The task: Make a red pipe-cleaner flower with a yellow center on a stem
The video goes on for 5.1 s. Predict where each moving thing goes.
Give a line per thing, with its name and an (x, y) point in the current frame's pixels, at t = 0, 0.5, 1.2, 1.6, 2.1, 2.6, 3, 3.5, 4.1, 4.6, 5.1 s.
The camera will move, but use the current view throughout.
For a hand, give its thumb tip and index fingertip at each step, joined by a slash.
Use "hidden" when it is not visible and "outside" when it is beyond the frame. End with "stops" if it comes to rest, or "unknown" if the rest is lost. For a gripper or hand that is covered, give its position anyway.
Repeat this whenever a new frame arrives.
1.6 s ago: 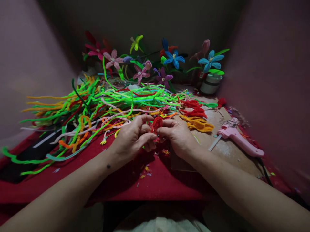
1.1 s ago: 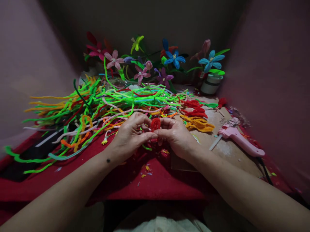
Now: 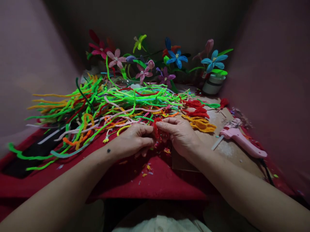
red pipe-cleaner petal: (156, 128) (161, 125) (161, 128) (161, 126) (158, 122) (155, 117) (156, 118) (156, 120) (157, 120) (159, 120) (161, 125)
left hand: (158, 143)/(160, 145) (160, 133)/(160, 138) (163, 137)/(162, 137) (161, 128)/(159, 136) (157, 124)/(157, 132) (153, 125)/(152, 126) (156, 128)/(156, 128) (157, 130)/(158, 123) (157, 128)/(157, 124) (159, 128)/(159, 129) (154, 134)/(157, 136)
right hand: (157, 123)/(159, 126) (159, 121)/(164, 126) (160, 118)/(163, 123) (158, 123)/(157, 123) (158, 121)/(158, 123) (157, 123)/(160, 124) (158, 123)/(161, 124) (157, 127)/(157, 129) (157, 125)/(159, 131) (158, 125)/(161, 129) (158, 132)/(159, 133)

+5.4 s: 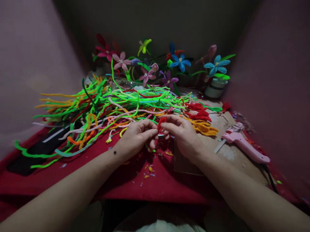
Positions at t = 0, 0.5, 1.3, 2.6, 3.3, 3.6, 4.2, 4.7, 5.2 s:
red pipe-cleaner petal: (162, 123) (162, 125) (161, 125) (164, 119) (155, 127) (155, 128) (156, 132) (158, 130) (158, 134)
left hand: (161, 131)/(158, 132) (161, 129)/(158, 137) (159, 127)/(157, 135) (161, 128)/(159, 130) (158, 129)/(159, 126) (159, 130)/(156, 131) (157, 127)/(156, 130) (160, 123)/(157, 129) (161, 131)/(159, 138)
right hand: (160, 125)/(160, 123) (162, 123)/(163, 123) (161, 121)/(165, 128) (158, 123)/(160, 132) (151, 136)/(157, 144) (152, 139)/(157, 145) (153, 138)/(159, 146) (154, 134)/(158, 143) (155, 138)/(158, 144)

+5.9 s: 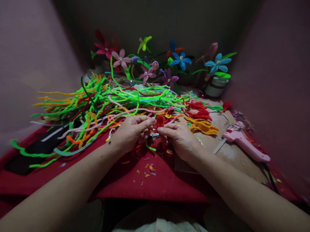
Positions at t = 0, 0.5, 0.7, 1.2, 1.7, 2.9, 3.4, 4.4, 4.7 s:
left hand: (158, 120)/(154, 128) (158, 129)/(160, 130) (158, 136)/(158, 137) (160, 129)/(158, 131) (164, 128)/(159, 139) (161, 125)/(155, 137) (162, 127)/(158, 136) (161, 127)/(160, 130) (159, 128)/(158, 128)
right hand: (157, 129)/(163, 137) (160, 127)/(165, 130) (159, 128)/(167, 133) (162, 123)/(165, 127) (166, 117)/(165, 120) (164, 119)/(165, 125) (163, 124)/(163, 130) stops

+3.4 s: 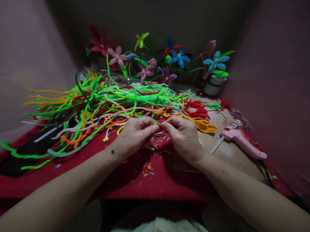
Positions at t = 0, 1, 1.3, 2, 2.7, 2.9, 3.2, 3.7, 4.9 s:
red pipe-cleaner petal: (161, 126) (162, 121) (164, 121) (163, 119) (165, 122) (165, 121) (166, 122) (164, 118) (161, 121)
left hand: (161, 126)/(156, 136) (159, 126)/(158, 129) (158, 127)/(156, 128) (159, 123)/(156, 124) (157, 130)/(159, 130) (157, 130)/(160, 130) (157, 131)/(159, 133) (161, 125)/(158, 129) (160, 127)/(156, 131)
right hand: (162, 123)/(161, 129) (160, 120)/(162, 129) (160, 121)/(162, 129) (159, 125)/(163, 127) (162, 130)/(164, 127) (162, 128)/(164, 126) (162, 131)/(164, 130) (161, 122)/(164, 125) (164, 117)/(164, 125)

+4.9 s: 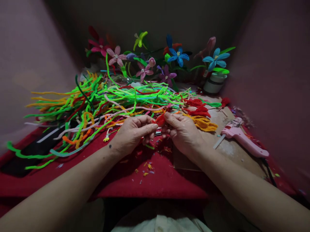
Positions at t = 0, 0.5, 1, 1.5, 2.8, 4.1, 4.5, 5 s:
red pipe-cleaner petal: (160, 120) (164, 117) (164, 116) (167, 116) (165, 119) (163, 122) (163, 120) (159, 124)
left hand: (159, 126)/(156, 130) (158, 123)/(157, 126) (160, 127)/(159, 130) (160, 130)/(157, 133) (158, 129)/(158, 129) (158, 129)/(157, 137) (158, 129)/(157, 130) (158, 123)/(159, 122)
right hand: (163, 116)/(163, 124) (158, 123)/(162, 128) (159, 122)/(164, 127) (160, 121)/(164, 127) (158, 127)/(161, 130) (158, 129)/(160, 134) (159, 125)/(163, 129) (151, 133)/(156, 136)

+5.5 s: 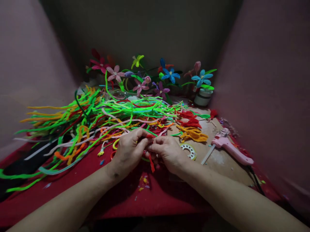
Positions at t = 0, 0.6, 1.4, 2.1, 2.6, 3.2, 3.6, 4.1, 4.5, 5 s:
red pipe-cleaner petal: (150, 137) (152, 137) (159, 132) (158, 133) (158, 129) (155, 122) (158, 128) (163, 125) (164, 123) (168, 128)
left hand: (151, 138)/(152, 140) (150, 128)/(152, 134) (159, 141)/(155, 146) (156, 138)/(153, 149) (156, 140)/(155, 145) (147, 137)/(148, 141) (151, 138)/(150, 146) (157, 142)/(156, 141) (155, 139)/(154, 148) (154, 140)/(154, 143)
right hand: (146, 147)/(151, 153) (149, 145)/(157, 150) (156, 132)/(158, 136) (156, 132)/(156, 135) (155, 133)/(156, 131) (151, 138)/(149, 134) (155, 134)/(154, 127) (156, 131)/(158, 135) (156, 131)/(160, 133) (155, 133)/(157, 137)

